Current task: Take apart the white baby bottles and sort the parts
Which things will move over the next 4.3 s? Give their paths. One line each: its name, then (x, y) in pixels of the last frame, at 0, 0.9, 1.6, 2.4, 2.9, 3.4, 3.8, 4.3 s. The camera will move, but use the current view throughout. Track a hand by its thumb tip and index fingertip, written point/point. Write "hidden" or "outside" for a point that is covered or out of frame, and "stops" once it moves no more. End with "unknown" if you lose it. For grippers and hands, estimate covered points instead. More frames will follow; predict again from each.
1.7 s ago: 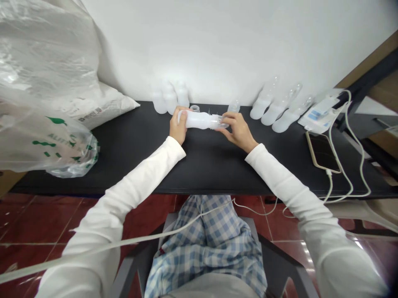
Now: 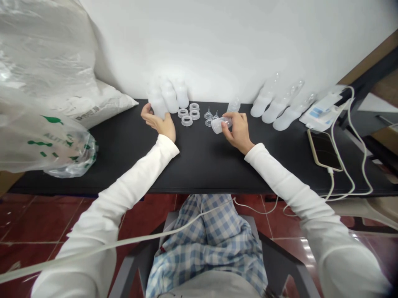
clear bottle cap: (226, 123) (219, 122) (224, 117) (231, 110) (248, 99) (238, 99) (236, 100) (240, 99)
translucent screw ring: (216, 126) (209, 123) (202, 128) (195, 125) (197, 125) stops
clear silicone nipple: (223, 124) (216, 122) (207, 123) (197, 124) (200, 125) stops
left hand: (167, 113)/(155, 105) (207, 125)/(203, 129) (203, 117)/(197, 128) (194, 114)/(191, 122) (196, 116)/(195, 123) stops
right hand: (220, 124)/(219, 117) (210, 123)/(215, 119) (213, 133)/(204, 137) (228, 114)/(225, 104) (242, 100)/(248, 89) (243, 102)/(238, 93) (225, 115)/(234, 93) (230, 114)/(239, 92)

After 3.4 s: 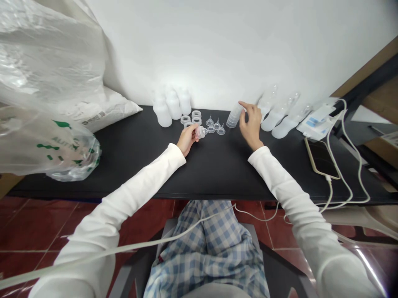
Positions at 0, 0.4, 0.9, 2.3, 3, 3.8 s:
translucent screw ring: (200, 132) (200, 133) (200, 132) (208, 131) (176, 122) hidden
clear silicone nipple: (203, 132) (203, 132) (203, 132) (211, 131) (233, 119) (227, 127)
left hand: (198, 124)/(198, 130) (198, 124)/(198, 130) (198, 124)/(198, 130) (212, 127)/(210, 129) (182, 118)/(171, 114) (188, 128)/(186, 118)
right hand: (243, 111)/(239, 102) (226, 123)/(235, 102) (231, 121)/(240, 101) (213, 134)/(212, 136) (232, 120)/(228, 118) (228, 129)/(224, 123)

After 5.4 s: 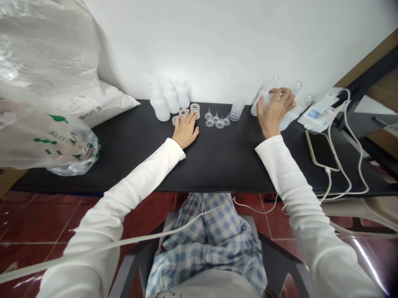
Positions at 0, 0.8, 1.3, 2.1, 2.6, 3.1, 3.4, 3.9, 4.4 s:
white baby bottle body: (259, 103) (239, 108) (214, 120) (205, 120) (202, 119) stops
clear bottle cap: (272, 84) (267, 106) (241, 122) (231, 119) (227, 119) (226, 122) stops
translucent screw ring: hidden (259, 107) (233, 122) (222, 120) (219, 119) (219, 122) stops
clear silicone nipple: hidden (265, 106) (238, 122) (228, 120) (225, 119) (224, 122) stops
left hand: (197, 128)/(199, 114) (229, 131)/(228, 105) (214, 121)/(209, 110) (197, 109)/(200, 115) (195, 107)/(198, 113) (196, 115)/(195, 110) (196, 115)/(195, 110) (193, 108)/(196, 114) (194, 110)/(197, 110)
right hand: (261, 96)/(265, 91) (286, 102)/(274, 103) (243, 109)/(237, 119) (223, 124)/(223, 112) (220, 124)/(216, 119) (217, 132)/(216, 116) (218, 127)/(215, 116) (218, 127)/(213, 122) (220, 126)/(218, 117)

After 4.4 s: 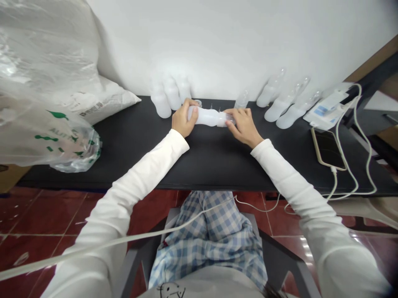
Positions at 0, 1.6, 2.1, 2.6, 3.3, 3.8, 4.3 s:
white baby bottle body: (203, 117) (204, 119) (209, 122) (210, 119) (208, 125) (201, 107) (187, 94)
clear bottle cap: (230, 120) (228, 124) (235, 119) (229, 126) (233, 123) (239, 110) (240, 112)
translucent screw ring: (222, 119) (221, 122) (225, 119) (224, 124) (225, 123) (210, 92) hidden
clear silicone nipple: (228, 120) (226, 123) (232, 119) (231, 121) (230, 123) (213, 85) hidden
left hand: (196, 107)/(199, 107) (198, 106)/(199, 110) (199, 107)/(202, 122) (209, 119)/(206, 107) (203, 109)/(200, 125) (191, 95)/(205, 112) (202, 101)/(193, 94)
right hand: (223, 123)/(221, 114) (216, 132)/(217, 116) (226, 121)/(220, 117) (218, 131)/(216, 119) (224, 124)/(218, 120) (230, 117)/(236, 99) (231, 115)/(236, 102)

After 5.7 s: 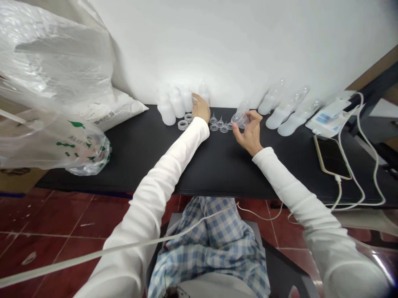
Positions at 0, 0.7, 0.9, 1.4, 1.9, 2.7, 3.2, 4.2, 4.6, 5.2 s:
white baby bottle body: (204, 97) (204, 101) (204, 101) (204, 101) (204, 101) (209, 97) (214, 113) (211, 117) (212, 119) (205, 86)
clear bottle cap: (241, 121) (227, 127) (225, 127) (225, 126) (247, 125) stops
translucent screw ring: (203, 87) (203, 88) (203, 88) (203, 88) (203, 88) (213, 89) (229, 123) (228, 121) (227, 122) (235, 115)
clear silicone nipple: (203, 81) (203, 82) (203, 82) (203, 82) (203, 82) (215, 84) (235, 126) (233, 123) (233, 123) (241, 119)
left hand: (218, 101)/(210, 93) (225, 130)/(222, 132) (222, 127)/(219, 133) (213, 124)/(215, 122) (202, 97)/(198, 80) (216, 98)/(215, 85) (224, 126)/(233, 112) (220, 126)/(225, 117) (220, 127)/(225, 116) (212, 87)/(204, 77)
right hand: (232, 124)/(240, 112) (223, 130)/(223, 121) (221, 130)/(221, 123) (220, 132)/(219, 121) (237, 129)/(247, 116) (253, 110)/(252, 110) (225, 128)/(229, 120) (226, 125)/(227, 121) (225, 129)/(227, 114) (235, 120)/(236, 107)

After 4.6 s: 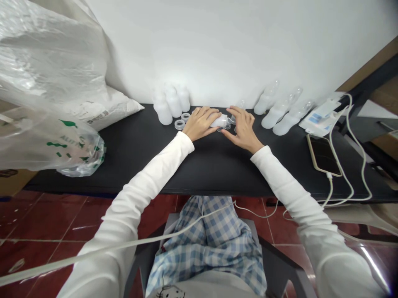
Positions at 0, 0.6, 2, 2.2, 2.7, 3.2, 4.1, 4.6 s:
white baby bottle body: (210, 118) (202, 85) (197, 99) stops
translucent screw ring: (224, 122) (232, 115) (220, 124) (218, 128) (208, 130) (188, 129) (185, 129) hidden
clear silicone nipple: (230, 123) (238, 119) (223, 126) (221, 128) (218, 127) (229, 129) stops
left hand: (218, 126)/(222, 115) (209, 86)/(201, 77) (219, 125)/(219, 116) (218, 120)/(218, 126) (207, 118)/(210, 132) (194, 134)/(185, 125) (189, 133)/(187, 124) (198, 128)/(193, 118)
right hand: (222, 128)/(224, 114) (232, 120)/(233, 106) (223, 122)/(227, 124) (220, 126)/(224, 129) (222, 132)/(219, 135) (227, 133)/(226, 129) (273, 102)/(281, 95) (292, 97)/(295, 94)

